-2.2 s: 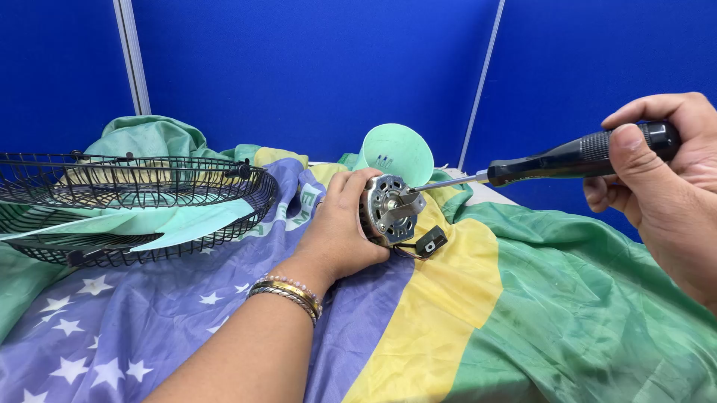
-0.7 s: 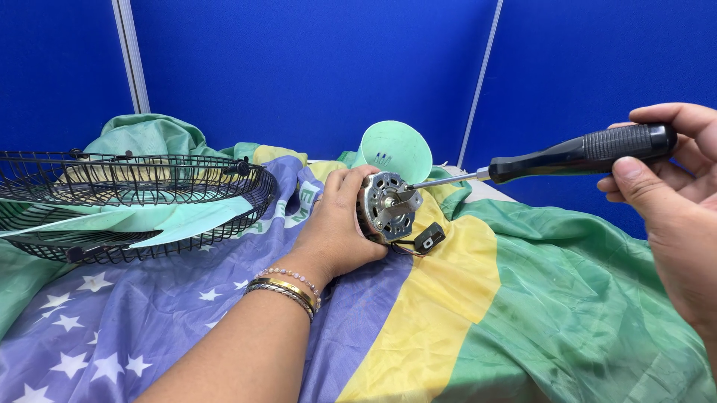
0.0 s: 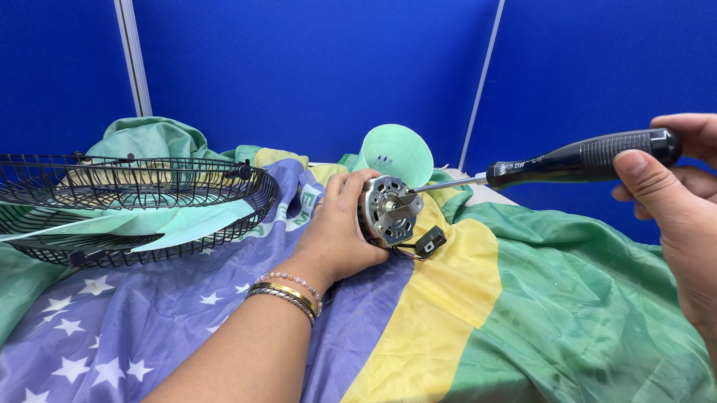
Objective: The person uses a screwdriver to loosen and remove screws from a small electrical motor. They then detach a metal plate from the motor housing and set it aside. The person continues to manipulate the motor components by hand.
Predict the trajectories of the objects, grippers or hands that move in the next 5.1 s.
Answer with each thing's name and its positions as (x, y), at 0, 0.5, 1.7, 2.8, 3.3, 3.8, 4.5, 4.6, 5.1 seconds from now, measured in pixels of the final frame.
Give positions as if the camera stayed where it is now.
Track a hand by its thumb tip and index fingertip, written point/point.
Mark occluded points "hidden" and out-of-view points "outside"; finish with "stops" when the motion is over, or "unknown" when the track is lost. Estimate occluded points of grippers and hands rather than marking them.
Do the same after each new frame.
right hand: (626, 158)/(663, 130) (649, 147)/(671, 122) (643, 152)/(659, 110) (634, 151)/(649, 119) (650, 157)/(646, 124) (635, 161)/(660, 127) (640, 163)/(668, 135) (636, 167)/(660, 129) (641, 153)/(669, 117)

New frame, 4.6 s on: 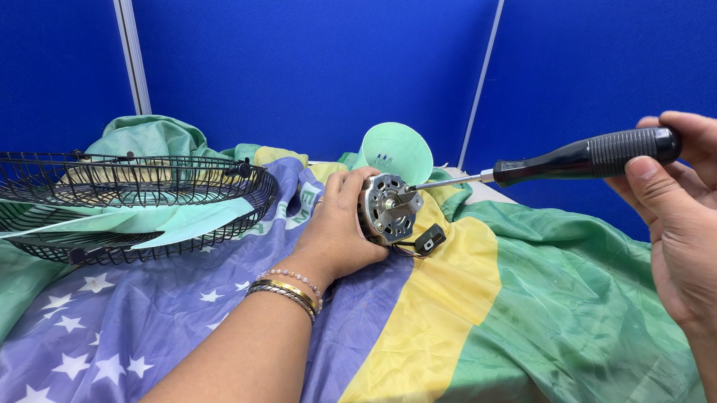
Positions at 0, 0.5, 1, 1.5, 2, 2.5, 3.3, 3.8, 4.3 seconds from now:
right hand: (637, 164)/(661, 126) (642, 150)/(670, 113) (637, 157)/(657, 117) (642, 156)/(667, 114) (647, 162)/(665, 117) (642, 161)/(661, 121) (636, 155)/(653, 135) (636, 164)/(658, 120) (637, 164)/(664, 117)

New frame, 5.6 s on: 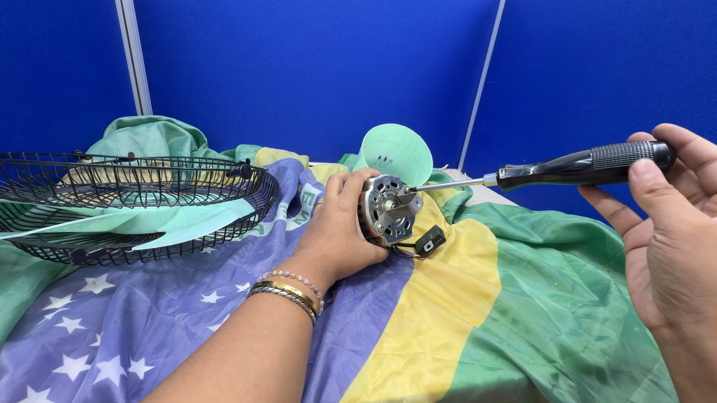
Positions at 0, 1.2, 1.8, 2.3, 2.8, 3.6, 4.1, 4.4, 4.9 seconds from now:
black-handled screwdriver: (555, 171) (551, 183) (542, 193) stops
right hand: (647, 167)/(661, 134) (633, 180)/(673, 155) (623, 197)/(643, 167) (588, 200)/(664, 163) (580, 202)/(648, 186) (575, 190)/(643, 178) (575, 190)/(643, 182) (569, 204)/(640, 178) (576, 189)/(637, 172)

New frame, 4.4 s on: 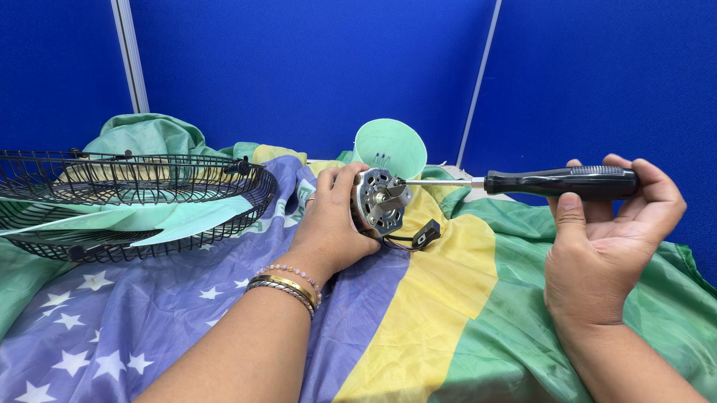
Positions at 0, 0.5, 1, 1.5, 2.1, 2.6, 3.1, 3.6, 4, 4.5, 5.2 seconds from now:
black-handled screwdriver: (534, 182) (533, 185) (531, 185) (526, 178) (519, 188) (517, 190) (517, 191) (515, 184) (529, 190) (502, 213) (474, 242)
left hand: (378, 246)/(366, 168) (377, 248)/(365, 168) (377, 249)/(365, 168) (374, 244)/(363, 167) (365, 243)/(362, 169) (366, 243)/(360, 168) (365, 239)/(360, 165) (365, 241)/(358, 168) (365, 242)/(360, 169) (366, 241)/(358, 169) (370, 237)/(373, 170)
right hand: (562, 197)/(632, 171) (569, 183)/(629, 165) (576, 186)/(640, 149) (567, 191)/(629, 170) (568, 192)/(618, 187) (566, 187)/(615, 178) (556, 192)/(623, 176) (558, 198)/(612, 170) (581, 194)/(632, 162) (518, 211)/(562, 194) (466, 218)/(469, 206)

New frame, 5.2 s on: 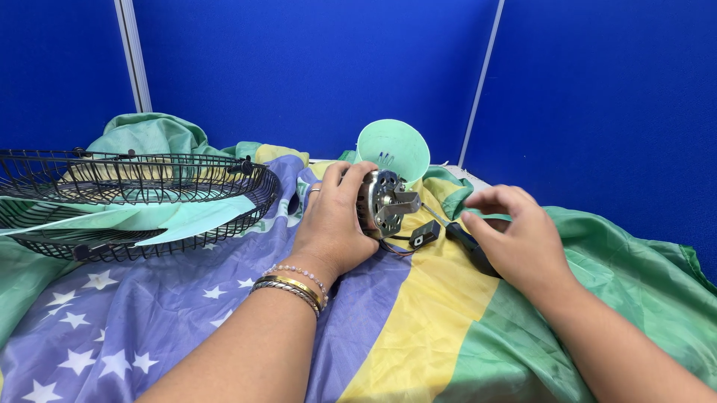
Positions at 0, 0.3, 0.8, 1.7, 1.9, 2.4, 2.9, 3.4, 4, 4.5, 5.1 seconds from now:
black-handled screwdriver: (464, 240) (464, 240) (464, 240) (464, 240) (464, 240) (464, 240) (464, 240) (471, 235) (512, 227) (469, 249) (478, 240)
round metal fan motor: (382, 204) (391, 210) (393, 213) (392, 212) (393, 212) (391, 210) (390, 206) (365, 193) (348, 189) stops
left hand: (371, 235)/(374, 168) (377, 239)/(386, 174) (386, 242)/(394, 178) (380, 244)/(390, 177) (380, 245)/(390, 176) (382, 243)/(390, 176) (379, 246)/(383, 174) (365, 236)/(350, 162) (353, 234)/(330, 159) stops
right hand: (466, 216)/(470, 204) (423, 202)/(421, 198) (421, 205)/(421, 197) (429, 211)/(424, 200) (426, 210)/(421, 198) (507, 192)/(510, 188) (516, 219)/(513, 210) (478, 255)/(484, 233) (534, 243)/(533, 225) (489, 256)/(497, 235) (484, 236)/(511, 199)

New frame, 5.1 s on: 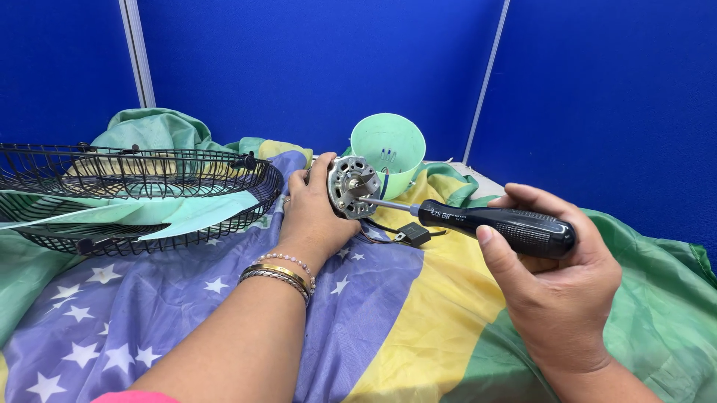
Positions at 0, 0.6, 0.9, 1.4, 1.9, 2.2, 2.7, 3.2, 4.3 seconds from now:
black-handled screwdriver: (470, 221) (453, 235) (454, 233) (455, 233) (457, 233) (456, 234) (459, 234) (457, 226) (453, 235)
right hand: (485, 231)/(512, 195) (473, 256)/(496, 219) (473, 251)/(495, 217) (474, 252)/(497, 218) (476, 251)/(498, 219) (474, 254)/(498, 220) (476, 254)/(500, 220) (474, 250)/(543, 201) (469, 265)/(515, 228)

